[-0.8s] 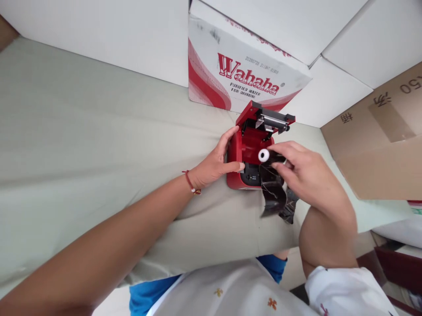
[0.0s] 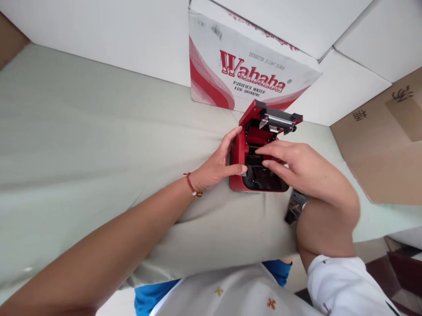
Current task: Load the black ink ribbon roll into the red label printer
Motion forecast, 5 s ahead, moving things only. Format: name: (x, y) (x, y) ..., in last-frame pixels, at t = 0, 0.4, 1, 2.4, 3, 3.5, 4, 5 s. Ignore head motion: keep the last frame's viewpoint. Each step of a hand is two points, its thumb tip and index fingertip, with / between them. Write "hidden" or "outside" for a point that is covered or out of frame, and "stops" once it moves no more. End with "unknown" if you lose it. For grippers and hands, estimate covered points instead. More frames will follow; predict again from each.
black ink ribbon roll: (296, 204) (296, 204) (296, 204) (296, 204) (296, 204) (296, 204) (298, 194) (320, 191)
black ink ribbon roll: (257, 159) (256, 151) (259, 152) hidden (255, 152) (283, 153) (280, 208) (280, 208)
right hand: (266, 160)/(252, 156) (276, 183)/(261, 194) (288, 125)/(287, 99) (269, 191)/(252, 196) (261, 152)/(257, 153) (282, 162)/(278, 155) (291, 183)/(288, 179) (320, 198)/(306, 185)

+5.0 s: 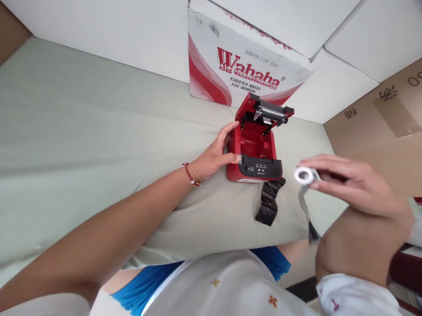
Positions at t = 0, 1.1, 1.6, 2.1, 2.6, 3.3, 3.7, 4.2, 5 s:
black ink ribbon roll: (309, 176) (252, 144) (254, 144) hidden hidden hidden hidden (255, 143) (309, 175)
left hand: (244, 159)/(241, 122) (240, 156)/(242, 131) (253, 178)/(262, 173) (251, 177)/(264, 177) (249, 177)/(266, 175) (235, 155)/(229, 118) (240, 158)/(240, 121) (240, 160)/(231, 119) (240, 158)/(232, 118)
right hand: (308, 182)/(297, 173) (267, 168)/(253, 171) (285, 128)/(274, 118) (278, 148)/(263, 153) (274, 151)/(260, 158) (271, 174)/(257, 185) (265, 171)/(252, 178) (259, 142)/(254, 148) (300, 175)/(300, 175)

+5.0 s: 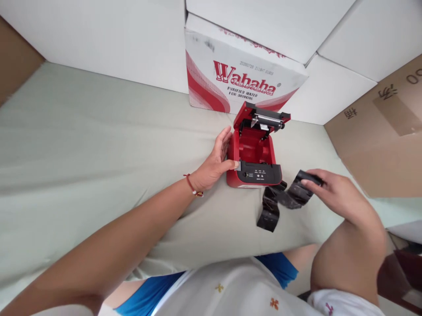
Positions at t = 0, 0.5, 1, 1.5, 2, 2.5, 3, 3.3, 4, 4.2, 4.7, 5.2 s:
black ink ribbon roll: (307, 182) (289, 215) stops
black ink ribbon roll: (271, 202) (275, 194) (300, 166) (255, 146) (246, 154) (250, 153) (250, 153) hidden hidden hidden hidden (252, 155)
left hand: (240, 165)/(230, 125) (239, 164)/(232, 126) (240, 164)/(234, 126) (240, 164)/(234, 126) (239, 163)/(234, 127) (250, 189)/(264, 184) (247, 188)/(262, 185) (248, 188)/(261, 187) (239, 163)/(227, 132) (240, 168)/(229, 125) (241, 167)/(234, 126) (242, 164)/(231, 126)
right hand: (301, 179)/(301, 179) (276, 185)/(270, 180) (296, 169)/(292, 159) (258, 149)/(248, 143) (261, 164)/(250, 161) (268, 178)/(257, 168) (276, 137)/(264, 127) (271, 168)/(258, 158) (263, 186)/(252, 175) (264, 185)/(252, 175) (259, 179)/(251, 179) (262, 150)/(255, 149)

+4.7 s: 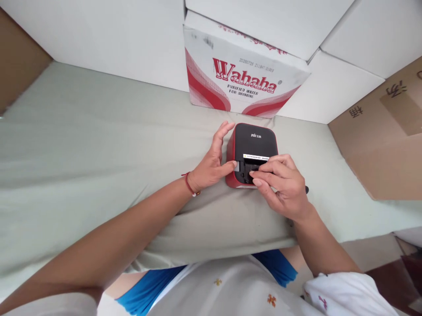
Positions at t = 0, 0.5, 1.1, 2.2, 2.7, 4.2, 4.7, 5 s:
black ink ribbon roll: (306, 190) (306, 190) (306, 190) (313, 194) (261, 150) (249, 150) hidden hidden
black ink ribbon roll: hidden (249, 154) (272, 148) (258, 206) stops
left hand: (238, 165)/(232, 124) (240, 162)/(230, 124) (240, 163)/(233, 125) (238, 162)/(235, 129) (238, 162)/(236, 129) (250, 187)/(262, 183) (254, 186)/(261, 184) (249, 189)/(264, 188)
right hand: (256, 178)/(248, 177) (260, 149)/(254, 147) (273, 157)/(270, 148) (307, 197)/(303, 189) (261, 154)/(253, 144) (293, 128)/(286, 112) (271, 162)/(258, 156) (266, 166)/(256, 160)

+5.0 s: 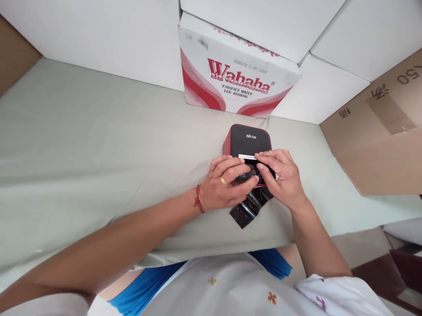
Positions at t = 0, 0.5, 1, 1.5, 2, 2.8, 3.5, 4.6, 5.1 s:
black ink ribbon roll: hidden hidden hidden (243, 154) (256, 152) (285, 193) stops
black ink ribbon roll: (255, 203) (255, 203) (255, 203) (255, 203) (255, 203) (263, 193) (280, 180) (241, 154) (242, 152)
left hand: (243, 186)/(258, 184) (233, 160)/(228, 128) (233, 164)/(232, 127) (235, 165)/(227, 125) (235, 163)/(229, 126) (232, 163)/(230, 129) (231, 161)/(231, 129) (245, 185)/(256, 182) (249, 185)/(254, 193)
right hand: (260, 163)/(250, 158) (262, 174)/(251, 166) (256, 183)/(246, 176) (252, 150)/(245, 151) (259, 160)/(252, 148) (264, 187)/(263, 185) (278, 184)/(273, 174) (258, 131)/(252, 130) (265, 129)/(257, 119)

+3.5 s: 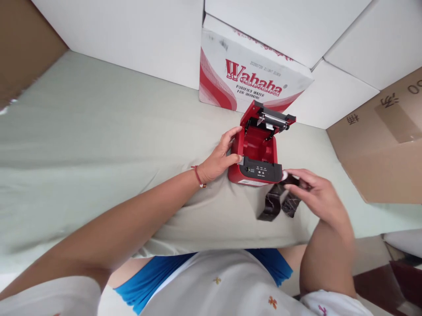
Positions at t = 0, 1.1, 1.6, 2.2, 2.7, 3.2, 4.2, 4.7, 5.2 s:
black ink ribbon roll: (292, 198) (292, 198) (292, 198) (292, 198) (292, 198) (292, 198) (292, 198) (292, 198) (297, 189)
black ink ribbon roll: (289, 179) (252, 152) (253, 151) hidden hidden hidden (254, 150) (304, 154) (266, 194)
left hand: (241, 159)/(242, 128) (253, 182)/(265, 180) (258, 183)/(263, 190) (256, 181)/(264, 185) (245, 162)/(239, 130) (241, 163)/(235, 121) (240, 150)/(237, 133) stops
right hand: (285, 184)/(281, 174) (271, 131)/(265, 130) (277, 129)/(269, 120) (273, 155)/(265, 164) (265, 171)/(254, 179) (266, 173)/(255, 184) (257, 151)/(252, 149) (299, 162)/(297, 156) (305, 182)/(303, 179)

